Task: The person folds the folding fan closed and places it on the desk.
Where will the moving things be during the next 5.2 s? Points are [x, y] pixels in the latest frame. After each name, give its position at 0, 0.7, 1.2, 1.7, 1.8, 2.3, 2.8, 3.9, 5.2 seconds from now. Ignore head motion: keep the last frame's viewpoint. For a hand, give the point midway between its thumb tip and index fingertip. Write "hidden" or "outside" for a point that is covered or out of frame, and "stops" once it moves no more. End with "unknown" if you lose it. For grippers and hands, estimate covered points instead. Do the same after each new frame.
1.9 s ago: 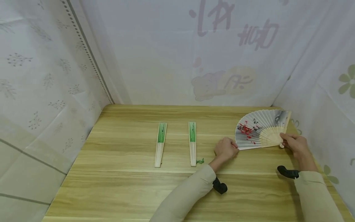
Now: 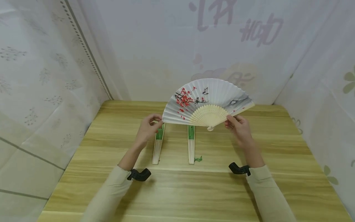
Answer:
white folding fan with red blossoms: [207, 103] [197, 108] [195, 109] [194, 109] [194, 109] [195, 109] [194, 110] [194, 113] [194, 117]
left hand: [159, 121] [149, 117] [149, 119] [150, 116] [150, 115] [151, 114] [153, 112] [158, 109] [166, 106]
right hand: [224, 117] [211, 125] [209, 125] [208, 123] [208, 123] [207, 123] [206, 122] [202, 123] [200, 125]

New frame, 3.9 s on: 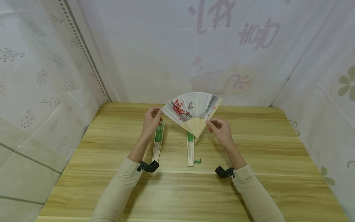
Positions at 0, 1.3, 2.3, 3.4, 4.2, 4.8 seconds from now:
white folding fan with red blossoms: [194, 113] [194, 118] [193, 122] [193, 124] [194, 126] [194, 128]
left hand: [158, 111] [165, 108] [171, 107] [176, 106] [183, 122] [186, 125]
right hand: [202, 123] [200, 125] [196, 128] [194, 130] [194, 132] [193, 134]

